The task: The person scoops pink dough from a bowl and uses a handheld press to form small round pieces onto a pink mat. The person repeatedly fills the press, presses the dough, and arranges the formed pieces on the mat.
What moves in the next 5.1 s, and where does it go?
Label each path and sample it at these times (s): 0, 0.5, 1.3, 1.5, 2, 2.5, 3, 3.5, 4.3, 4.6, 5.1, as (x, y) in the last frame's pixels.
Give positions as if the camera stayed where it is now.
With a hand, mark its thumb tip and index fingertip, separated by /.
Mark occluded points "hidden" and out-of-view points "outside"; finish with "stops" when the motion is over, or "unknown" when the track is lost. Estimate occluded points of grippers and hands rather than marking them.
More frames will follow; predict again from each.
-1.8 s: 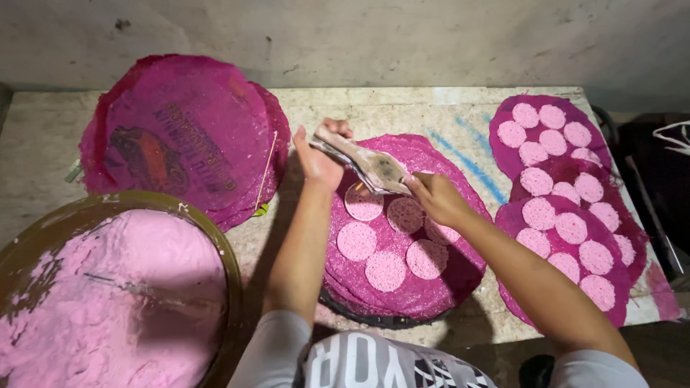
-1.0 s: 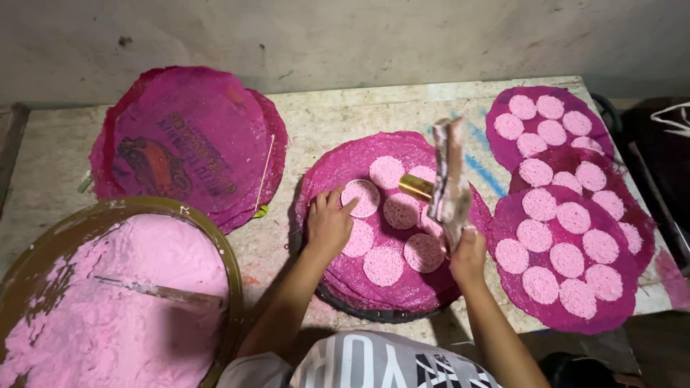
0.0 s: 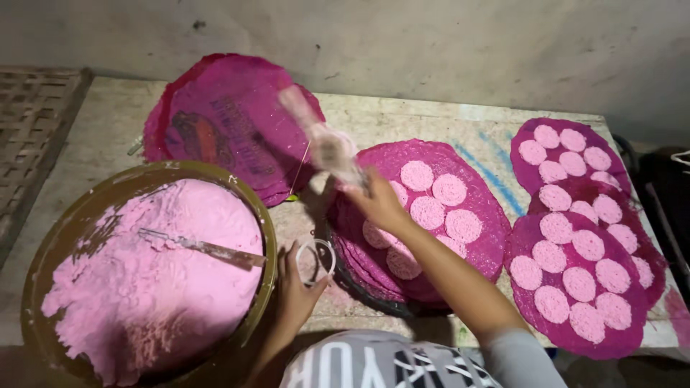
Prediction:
hinged dough press with brass barrel: (332, 153) (246, 163) (246, 163) (246, 163) (246, 163) (246, 163) (246, 163) (266, 156) (414, 215) (438, 316) (390, 360)
white ring mold: (316, 261) (303, 285) (307, 281) stops
pink mesh mat with eight dough rounds: (423, 218) (423, 218) (408, 219) (416, 217) (538, 167) (516, 155) (493, 141) stops
left hand: (330, 277)/(295, 241) (314, 290)/(305, 261) (352, 216)/(342, 203) (370, 204)/(366, 202) (496, 127)/(498, 130) (478, 115)/(472, 110) (326, 269)/(314, 261) (297, 282)/(284, 274) (388, 259)/(381, 231) (472, 357)/(483, 333) outside/(374, 369)
right hand: (347, 191)/(359, 176) (347, 187)/(353, 169) (482, 203)/(491, 204) (500, 192)/(505, 190) (672, 128)/(673, 125) (634, 134)/(648, 121) (460, 163)/(456, 174) (278, 177)/(286, 157) (461, 265)/(450, 253) (523, 358)/(509, 298) outside

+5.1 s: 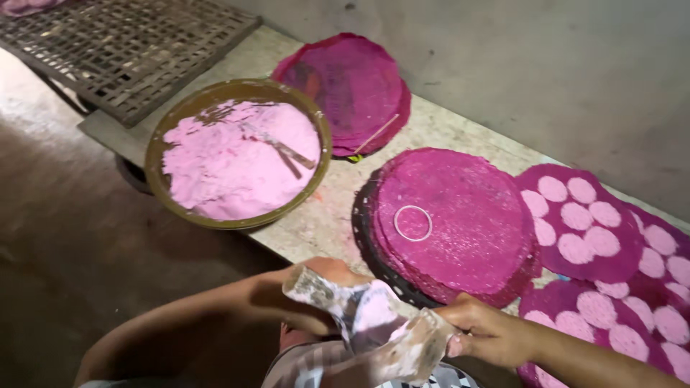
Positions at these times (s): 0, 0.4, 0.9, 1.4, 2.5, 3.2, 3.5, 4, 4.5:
hinged dough press with brass barrel: (379, 329) (277, 237) (176, 166) (180, 173) (230, 171) (235, 177) (217, 162) (232, 172) (215, 164)
wooden-handled dough knife: (280, 148) (280, 148) (255, 146) (274, 175) (233, 158) (237, 157) (217, 143) (238, 158) (220, 156)
left hand: (339, 323)/(367, 301) (217, 248)/(256, 238) (169, 172)/(168, 171) (166, 171)/(151, 153) (205, 164)/(203, 146) (199, 175)/(204, 171) (202, 166)/(208, 157) (205, 168)/(209, 142) (190, 149)/(188, 115)
right hand: (450, 348)/(424, 343) (349, 182)/(335, 173) (271, 156)/(267, 139) (282, 181)/(265, 168) (205, 165)/(191, 150) (216, 162)/(207, 149) (193, 132)/(178, 110) (210, 160)/(202, 147) (181, 153)/(175, 136)

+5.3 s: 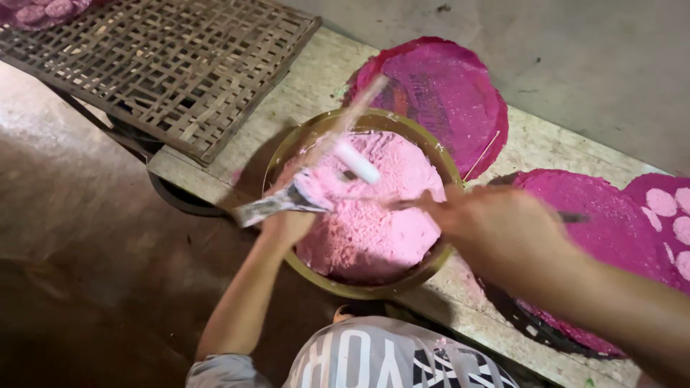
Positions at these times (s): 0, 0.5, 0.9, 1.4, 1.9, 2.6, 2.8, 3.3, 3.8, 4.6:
hinged dough press with brass barrel: (310, 183) (330, 195) (339, 197) (298, 160) (310, 152) (276, 129) (301, 151) (557, 305) outside outside
wooden-handled dough knife: (431, 205) (432, 210) (419, 216) (370, 220) (374, 211) (424, 205) (418, 205) (450, 229) stops
left hand: (323, 190)/(318, 170) (348, 213)/(338, 162) (348, 210)/(350, 163) (312, 168)/(299, 136) (328, 159)/(309, 124) (297, 144)/(269, 117) (323, 185)/(321, 171) (537, 323)/(539, 295) outside (680, 240)/outside
right hand: (454, 220)/(430, 198) (412, 226)/(388, 200) (397, 224)/(382, 203) (381, 245)/(369, 207) (383, 226)/(374, 201) (430, 219)/(416, 196) (428, 202)/(429, 164) outside outside outside

